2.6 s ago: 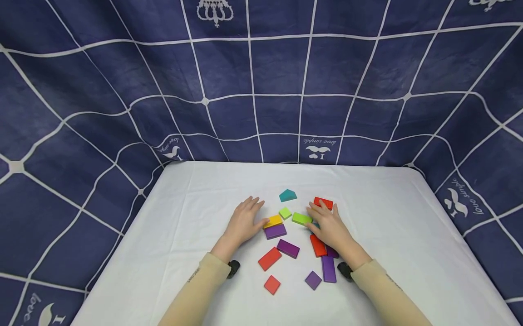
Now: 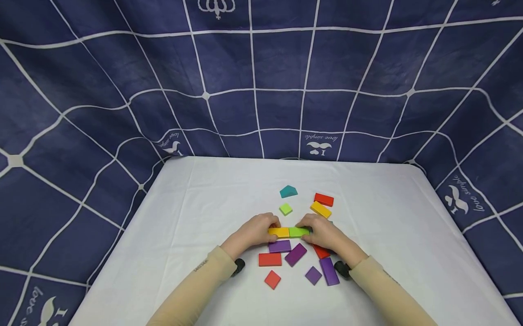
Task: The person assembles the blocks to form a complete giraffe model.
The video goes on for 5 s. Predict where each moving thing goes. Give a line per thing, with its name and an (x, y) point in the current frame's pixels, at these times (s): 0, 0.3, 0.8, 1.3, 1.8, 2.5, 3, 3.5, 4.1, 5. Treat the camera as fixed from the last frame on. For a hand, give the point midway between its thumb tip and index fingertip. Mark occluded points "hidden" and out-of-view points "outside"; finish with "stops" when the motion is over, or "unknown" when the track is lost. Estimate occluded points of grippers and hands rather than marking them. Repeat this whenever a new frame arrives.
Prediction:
dark purple rectangular block: (296, 254) (296, 254) (296, 254) (296, 254) (295, 256) (303, 251) (300, 243) stops
right hand: (296, 235) (296, 234) (295, 235) (296, 231) (296, 256) (306, 254) (303, 247) (298, 240) stops

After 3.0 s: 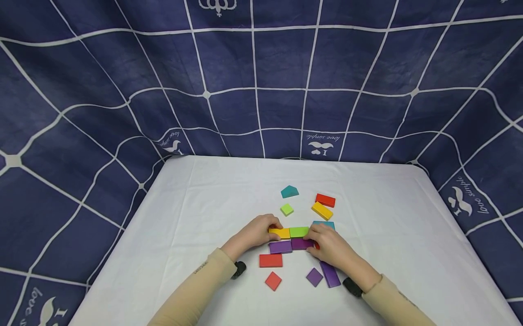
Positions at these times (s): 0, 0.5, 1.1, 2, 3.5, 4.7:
left hand: (279, 237) (280, 237) (281, 237) (281, 243) (278, 236) (271, 272)

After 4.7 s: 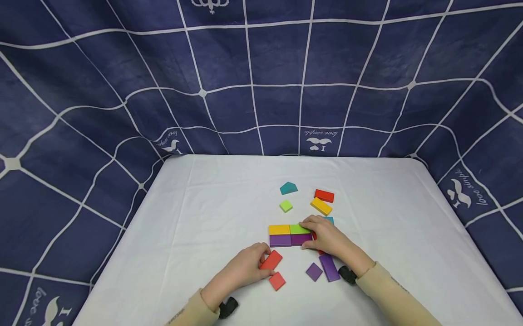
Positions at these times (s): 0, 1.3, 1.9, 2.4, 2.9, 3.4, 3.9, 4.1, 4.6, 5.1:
red rectangular block: (271, 262) (253, 236) (250, 232) stops
violet rectangular block: (329, 267) (329, 267) (329, 267) (329, 267) (329, 267) (329, 267) (329, 267) (329, 269) (327, 265) (311, 265)
purple square block: (314, 272) (314, 272) (314, 272) (314, 272) (314, 272) (314, 272) (314, 272) (314, 272) (314, 272) (298, 276)
left hand: (270, 269) (248, 243) (246, 237) (276, 237) (282, 239) stops
right hand: (298, 238) (298, 238) (298, 238) (298, 238) (298, 238) (298, 238) (310, 236) (320, 252) (326, 273) (308, 274)

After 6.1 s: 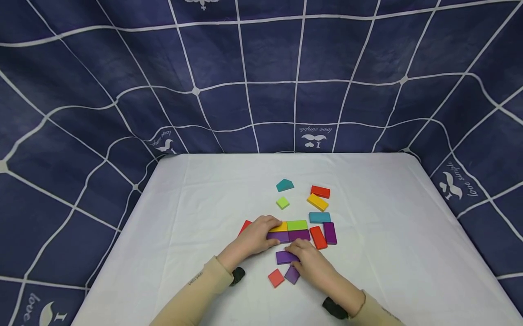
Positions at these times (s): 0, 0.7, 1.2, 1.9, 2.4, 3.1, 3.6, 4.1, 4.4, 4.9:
red rectangular block: (318, 237) (317, 239) (317, 254) (308, 256) stops
right hand: (286, 261) (314, 243) (316, 258) (306, 263) (305, 260) (305, 255) (304, 247) (303, 248) (303, 249) (300, 244)

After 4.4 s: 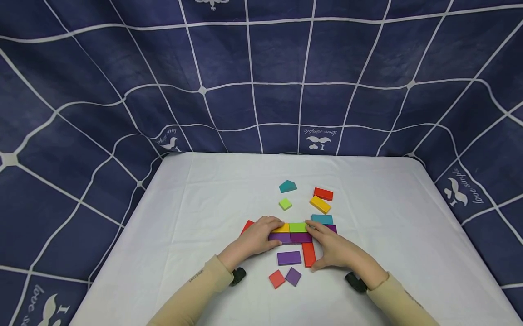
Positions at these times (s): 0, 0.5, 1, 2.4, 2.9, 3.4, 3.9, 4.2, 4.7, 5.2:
violet rectangular block: (289, 258) (289, 258) (289, 258) (275, 260) (275, 262) (275, 264) (273, 259) stops
left hand: (281, 235) (281, 235) (281, 236) (274, 267) (272, 264) (276, 268) (273, 265) (273, 262) (277, 251) (277, 250)

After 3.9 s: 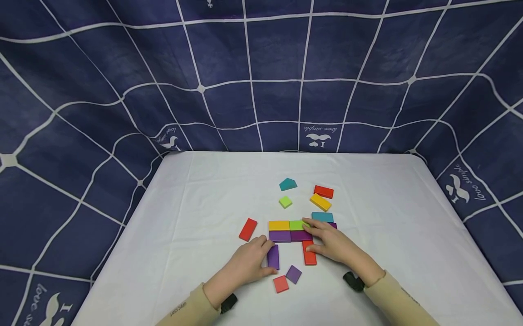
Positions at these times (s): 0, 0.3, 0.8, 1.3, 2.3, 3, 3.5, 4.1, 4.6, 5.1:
red square block: (281, 284) (281, 284) (281, 284) (281, 284) (282, 285) (278, 280) (277, 274) stops
left hand: (273, 263) (273, 261) (277, 250) (277, 249) (282, 293) (276, 283) (275, 278) (277, 275) (275, 274) (273, 241)

